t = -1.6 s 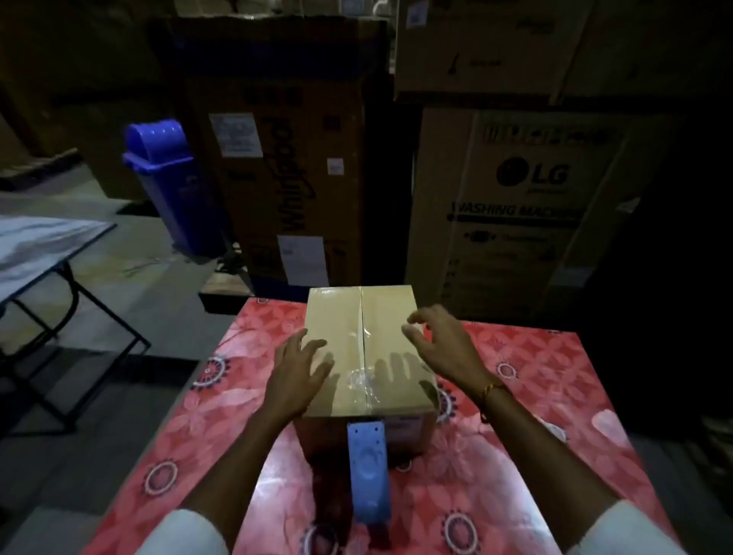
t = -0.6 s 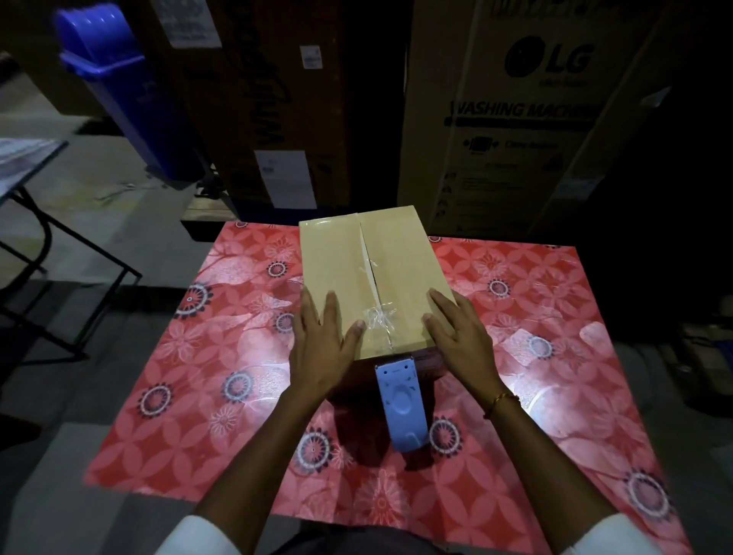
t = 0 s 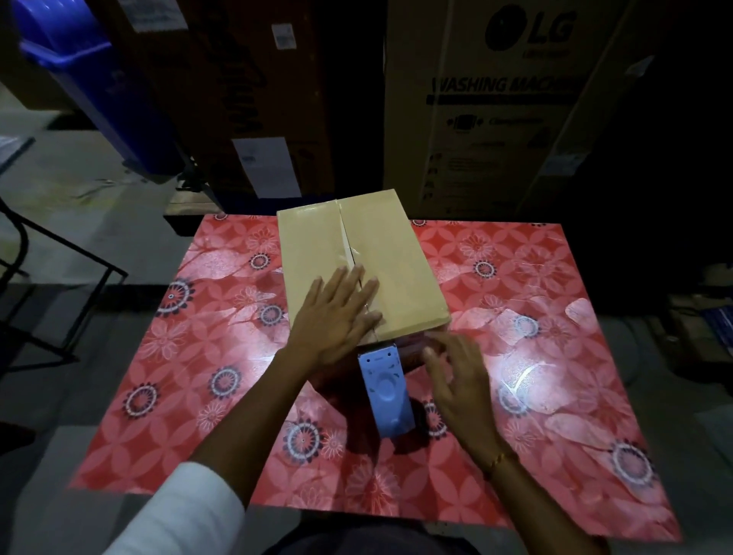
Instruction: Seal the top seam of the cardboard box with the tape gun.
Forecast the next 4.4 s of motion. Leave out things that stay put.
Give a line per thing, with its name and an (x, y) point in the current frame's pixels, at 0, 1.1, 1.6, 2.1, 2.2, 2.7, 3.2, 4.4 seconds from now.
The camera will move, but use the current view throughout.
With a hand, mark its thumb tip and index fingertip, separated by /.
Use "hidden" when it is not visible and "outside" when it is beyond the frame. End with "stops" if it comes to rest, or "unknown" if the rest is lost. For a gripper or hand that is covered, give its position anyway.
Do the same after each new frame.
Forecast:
blue tape gun with clear tape roll: (387, 392) (385, 394) (388, 403) (390, 407) (390, 410) (391, 415) (391, 416) (455, 436)
left hand: (374, 311)/(372, 276) (380, 309)/(372, 273) (380, 309)/(373, 272) (380, 308)/(373, 271) (379, 308)/(372, 271) (380, 309)/(373, 272) (379, 307)/(371, 276) (425, 416)/(426, 423)
right hand: (431, 349)/(426, 338) (368, 413)/(399, 356) (370, 425)/(402, 366) (372, 426)/(404, 371) (371, 430)/(404, 376) (371, 430)/(403, 384) (371, 420)/(400, 394) (461, 406)/(465, 399)

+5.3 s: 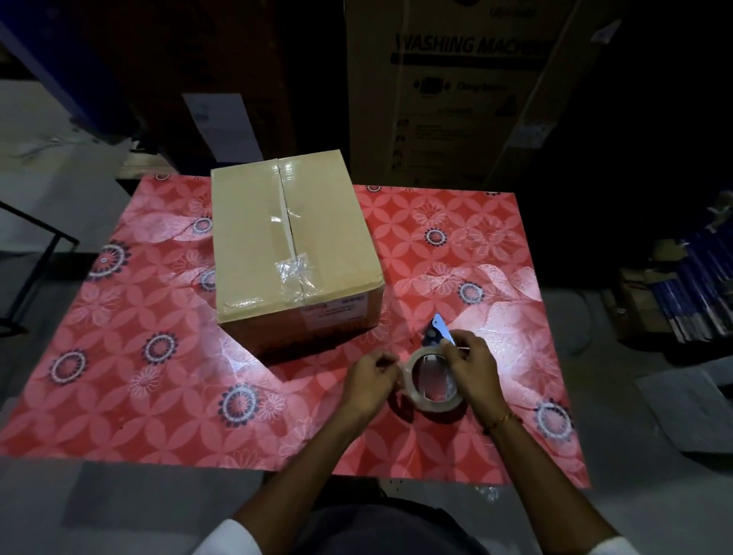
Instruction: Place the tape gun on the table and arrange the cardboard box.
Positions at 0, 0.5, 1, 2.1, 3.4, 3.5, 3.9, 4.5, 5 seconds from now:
small taped cardboard box: (295, 254) (295, 254) (292, 239) (276, 218) (277, 210) (278, 209) (279, 210) (277, 213) (278, 221)
blue tape gun with clear tape roll: (436, 371) (402, 369) stops
left hand: (395, 367)/(400, 362) (261, 305)/(228, 283) (264, 301)/(235, 268) (203, 131)/(176, 145) (207, 126)/(184, 137) (212, 127)/(201, 127) (258, 154)/(229, 126) (245, 138)/(226, 139) (239, 140)/(227, 143)
right hand: (444, 342)/(445, 338) (341, 296)/(349, 266) (320, 293)/(327, 267) (262, 150)/(288, 141) (270, 126)/(296, 135) (270, 123)/(310, 134) (275, 146)/(303, 123) (287, 134)/(298, 131) (289, 138)/(296, 137)

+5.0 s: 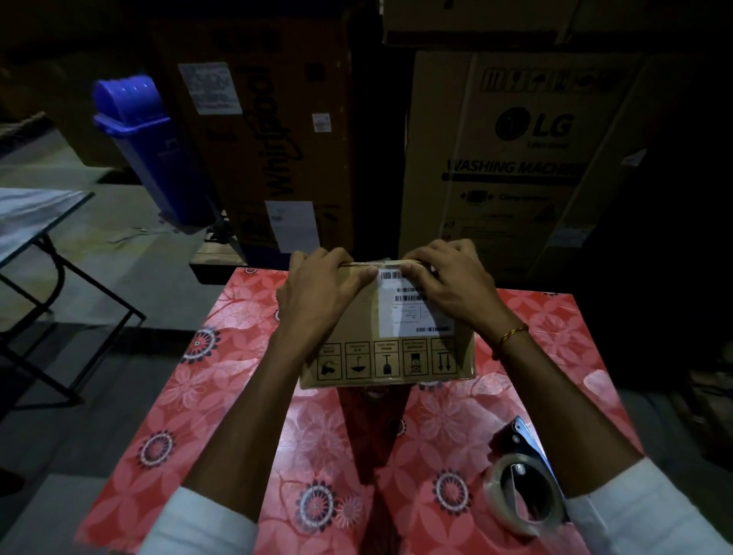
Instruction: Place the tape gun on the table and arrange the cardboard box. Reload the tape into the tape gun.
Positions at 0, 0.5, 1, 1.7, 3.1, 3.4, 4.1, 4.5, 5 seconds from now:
small taped cardboard box: (383, 324) (388, 349) (388, 356) stops
blue tape gun with clear tape roll: (525, 481) (525, 481) (525, 481) (525, 481) (574, 477) (580, 491) (579, 524) (589, 529) (594, 529)
left hand: (371, 263)/(353, 262) (319, 276)/(319, 291) (337, 365)/(338, 346) (381, 379)/(330, 345) (541, 463)/(545, 454) (512, 449)/(516, 451) (517, 486)/(526, 484) (533, 489)/(539, 486) (543, 504)/(549, 492)
right hand: (407, 261)/(406, 258) (430, 279)/(439, 281) (427, 347)/(447, 318) (402, 363)/(445, 329) (532, 473)/(527, 461) (532, 480)/(528, 465) (539, 474)/(534, 455) (537, 474)/(541, 478) (540, 456)/(543, 461)

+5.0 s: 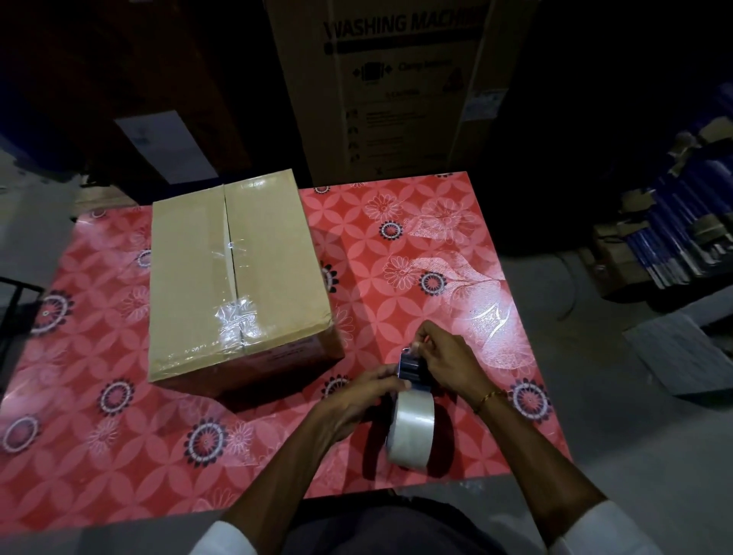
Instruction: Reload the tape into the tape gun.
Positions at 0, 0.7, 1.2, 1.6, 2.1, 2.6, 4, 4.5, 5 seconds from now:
left hand: (411, 387)/(421, 374) (411, 356)/(412, 358) (402, 354)/(402, 359) (404, 355)/(404, 361) (408, 360)/(412, 362) (396, 361)/(398, 362) (401, 345)/(407, 365) (407, 360)/(403, 370) (406, 360)/(400, 368)
right hand: (417, 343)/(419, 347) (412, 346)/(413, 350) (427, 354)/(427, 348) (421, 359)/(421, 364) (424, 361)/(421, 364) (424, 364)/(423, 362) (432, 364)/(419, 365) stops

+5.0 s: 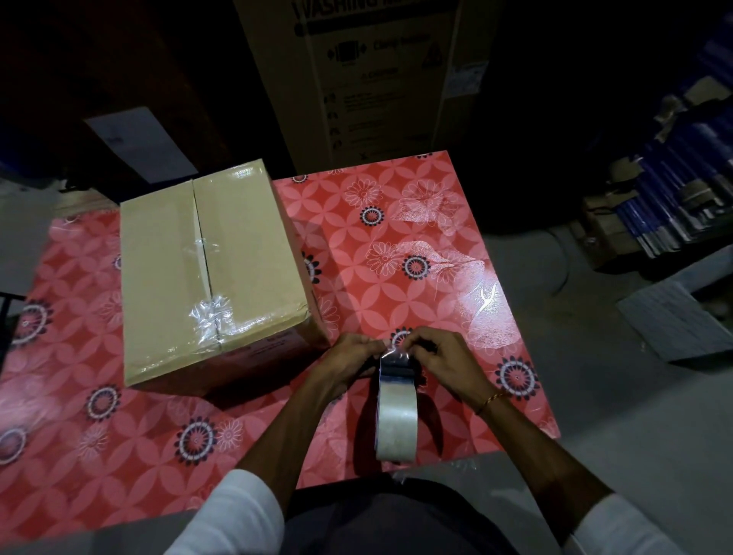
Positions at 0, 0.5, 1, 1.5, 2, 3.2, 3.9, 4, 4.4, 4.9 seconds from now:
blue tape gun with clear tape roll: (396, 407) (396, 407) (397, 408) (397, 408) (395, 408) (392, 410) (396, 411) (395, 411) (397, 410) (396, 380)
left hand: (391, 346)/(386, 354) (392, 348)/(386, 356) (392, 347)/(386, 353) (397, 350)/(394, 354) (397, 351)/(397, 355) (392, 355)/(384, 358) (397, 358)/(390, 365) (397, 361)/(391, 364) (395, 348)/(399, 356) (376, 330)/(381, 335)
right hand: (416, 350)/(401, 351) (414, 348)/(402, 349) (414, 349)/(406, 353) (412, 347)/(407, 350) (413, 341)/(408, 337) (402, 357)/(409, 363) (404, 348)/(409, 362) (403, 352)/(408, 361) (400, 354)/(405, 358) (410, 360)/(401, 347)

